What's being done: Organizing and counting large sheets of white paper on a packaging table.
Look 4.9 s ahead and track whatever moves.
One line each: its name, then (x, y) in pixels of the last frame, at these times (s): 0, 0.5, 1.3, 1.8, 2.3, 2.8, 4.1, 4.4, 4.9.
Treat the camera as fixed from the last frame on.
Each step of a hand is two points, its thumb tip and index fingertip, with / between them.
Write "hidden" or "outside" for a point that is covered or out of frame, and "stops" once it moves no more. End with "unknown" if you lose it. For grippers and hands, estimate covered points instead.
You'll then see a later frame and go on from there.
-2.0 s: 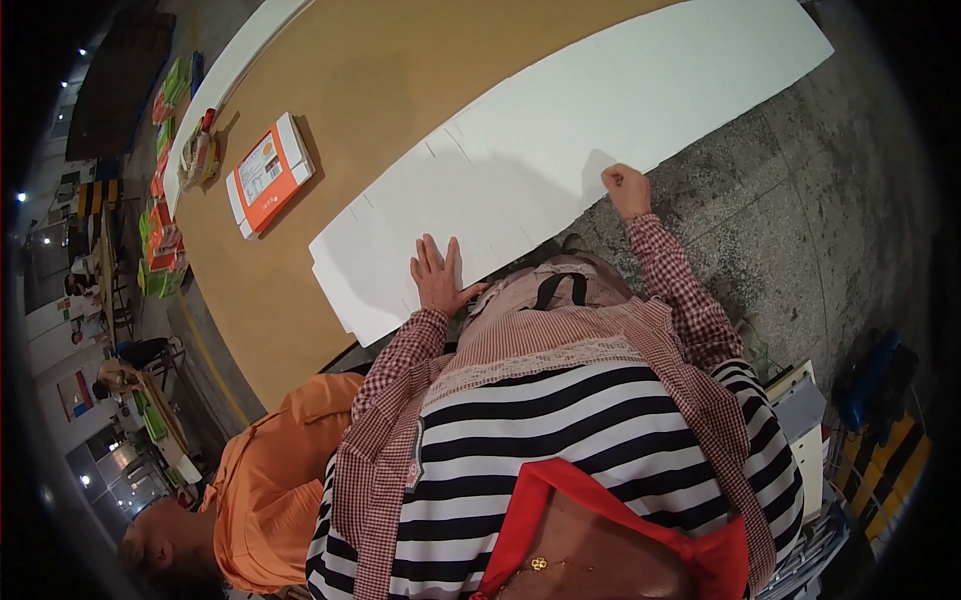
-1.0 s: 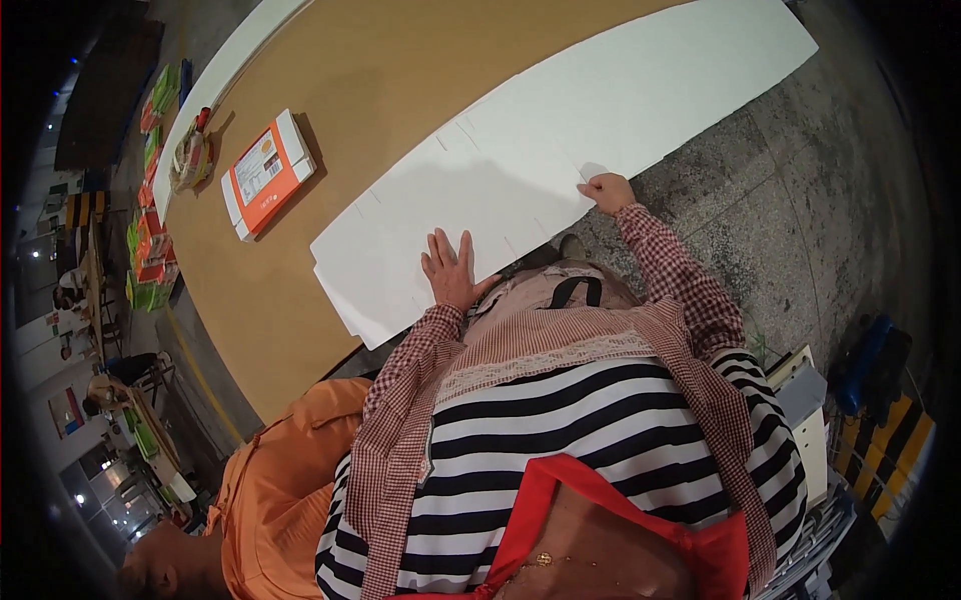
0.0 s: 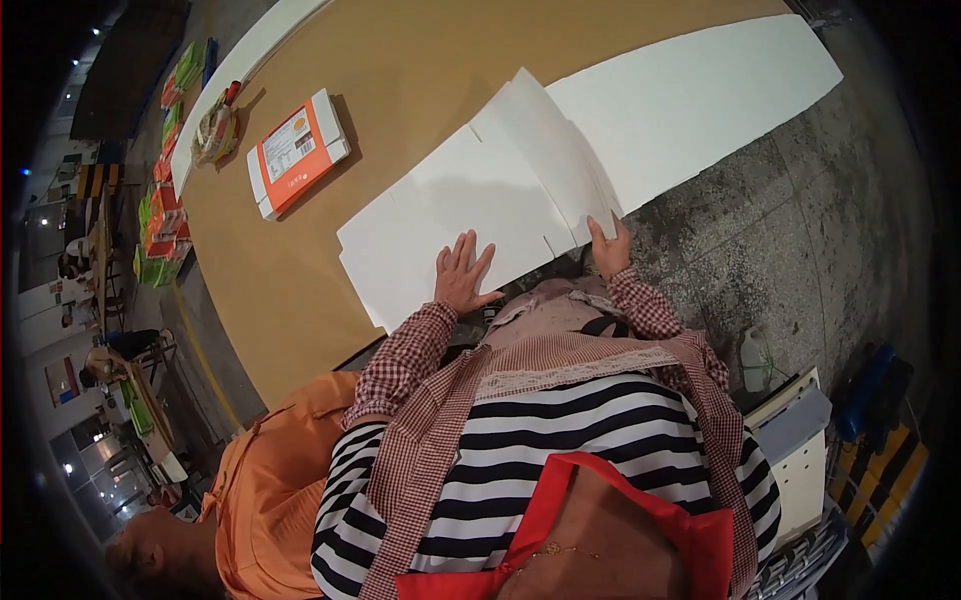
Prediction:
stack of white die-cut cardboard sheets: (480, 202) (472, 204) (465, 214) (469, 205) (465, 215) (476, 212) stops
right hand: (587, 217)/(596, 208) (599, 198)/(603, 194) (609, 192)/(613, 191) (639, 168)/(637, 170) (634, 188)/(637, 178) (614, 182)/(625, 193) (608, 184)/(617, 193) stops

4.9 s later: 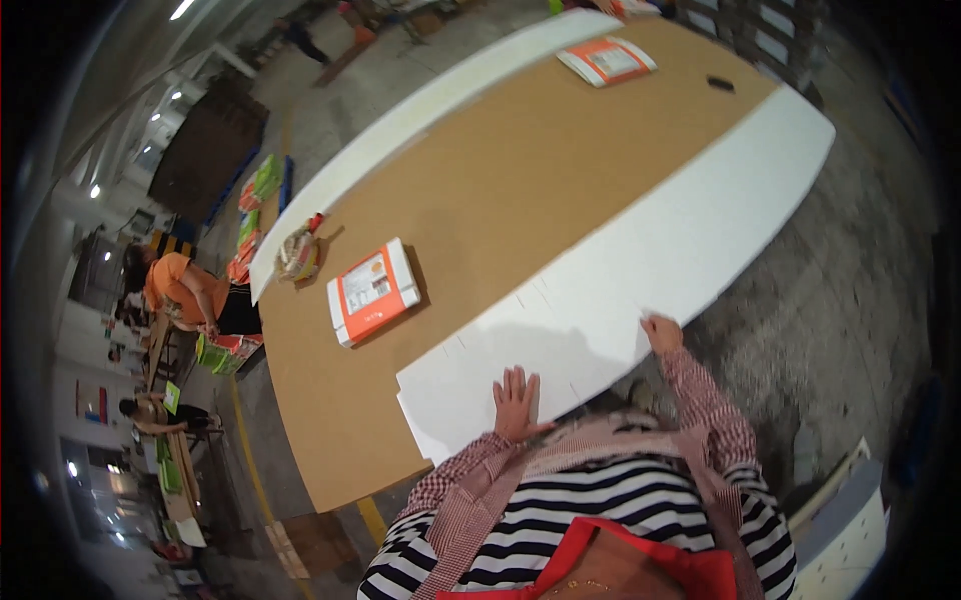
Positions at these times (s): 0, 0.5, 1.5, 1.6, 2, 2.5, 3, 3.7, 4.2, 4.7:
right hand: (640, 321)/(650, 329) (634, 323)/(640, 326) (642, 325)/(648, 320) (640, 323)/(646, 318) (635, 337)/(640, 332) (630, 338)/(640, 331) (635, 341)/(644, 333) (631, 323)/(642, 332) stops

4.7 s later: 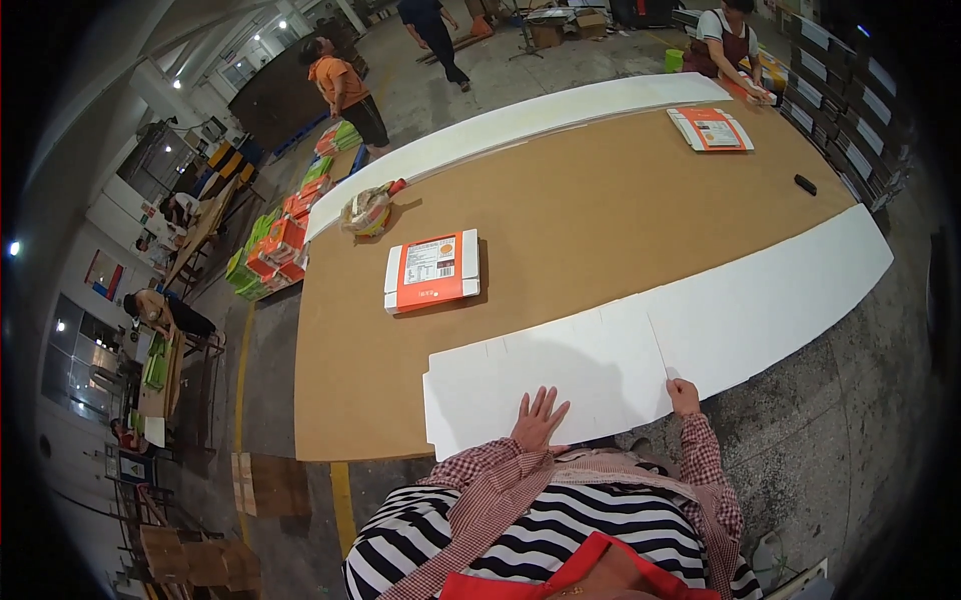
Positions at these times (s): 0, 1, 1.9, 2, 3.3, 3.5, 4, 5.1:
stack of white die-cut cardboard sheets: (547, 378) (550, 379) (566, 380) (566, 380) (557, 379) (561, 378) (535, 381) (534, 384)
right hand: (664, 385)/(671, 396) (667, 391)/(677, 386) (664, 388)/(667, 395) (666, 387)/(668, 395) (664, 385)/(669, 393) (672, 387)/(676, 393) (655, 400)/(663, 404) (650, 399)/(660, 399)

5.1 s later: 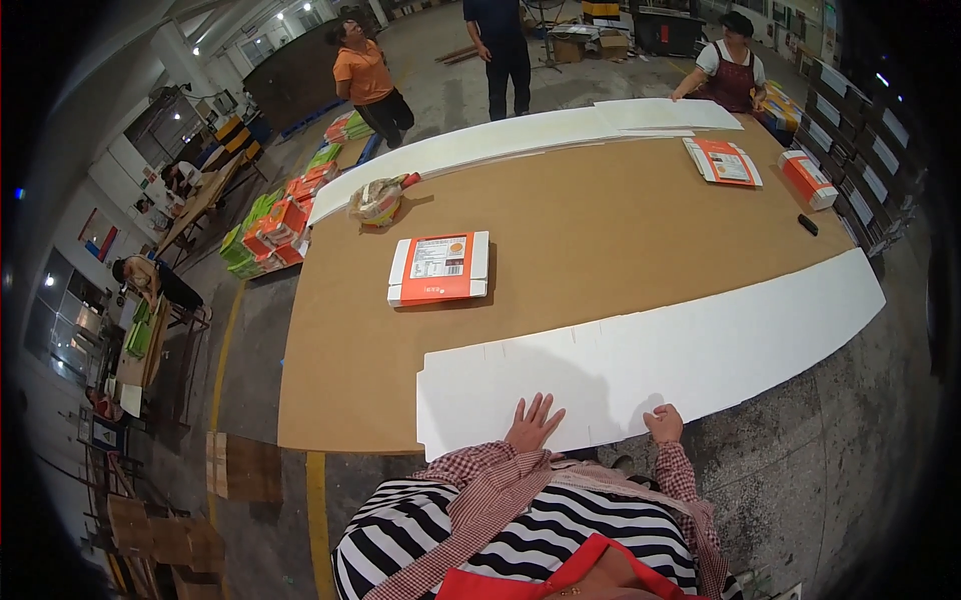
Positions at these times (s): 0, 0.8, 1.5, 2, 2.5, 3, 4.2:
left hand: (561, 457)/(563, 410) (555, 458)/(554, 412) (512, 461)/(519, 424) (505, 462)/(515, 424) (502, 461)/(517, 424) (503, 462)/(517, 425) (523, 461)/(529, 421)
right hand: (645, 415)/(654, 417) (629, 422)/(640, 413) (628, 412)/(635, 402) (624, 413)/(632, 401) (651, 398)/(653, 395) (643, 403)/(647, 410) (647, 410)/(652, 416)

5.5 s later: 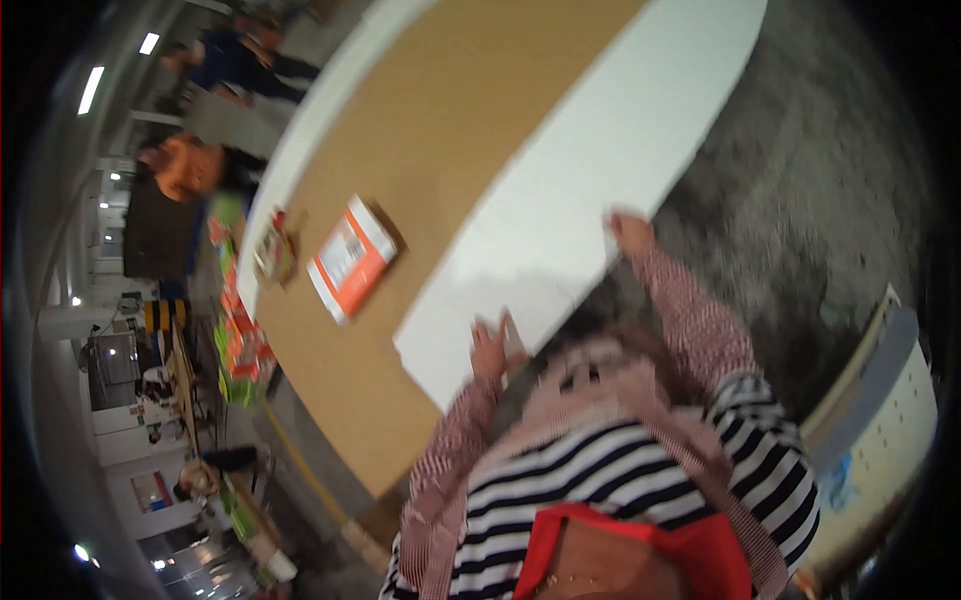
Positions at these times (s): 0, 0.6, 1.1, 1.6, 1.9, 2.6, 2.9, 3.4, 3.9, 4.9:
stack of white die-cut cardboard sheets: (503, 273) (511, 287) (512, 281) (511, 281) (508, 280) (508, 282) (507, 281) (503, 286) (497, 277) (487, 297)

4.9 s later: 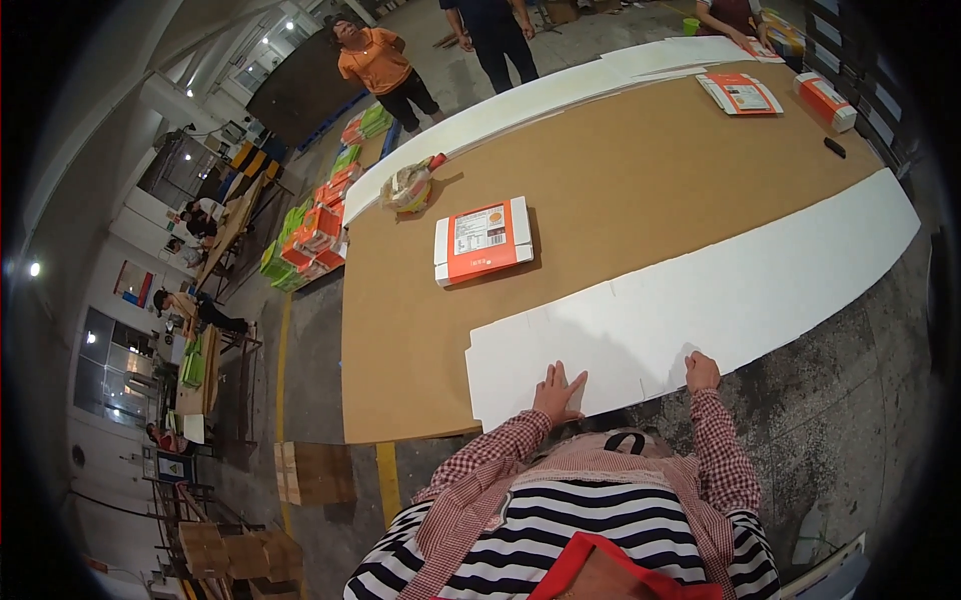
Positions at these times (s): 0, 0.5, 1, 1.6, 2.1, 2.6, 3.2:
stack of white die-cut cardboard sheets: (578, 348) (577, 349) (577, 349) (588, 345) (599, 345) (597, 347) (580, 350)

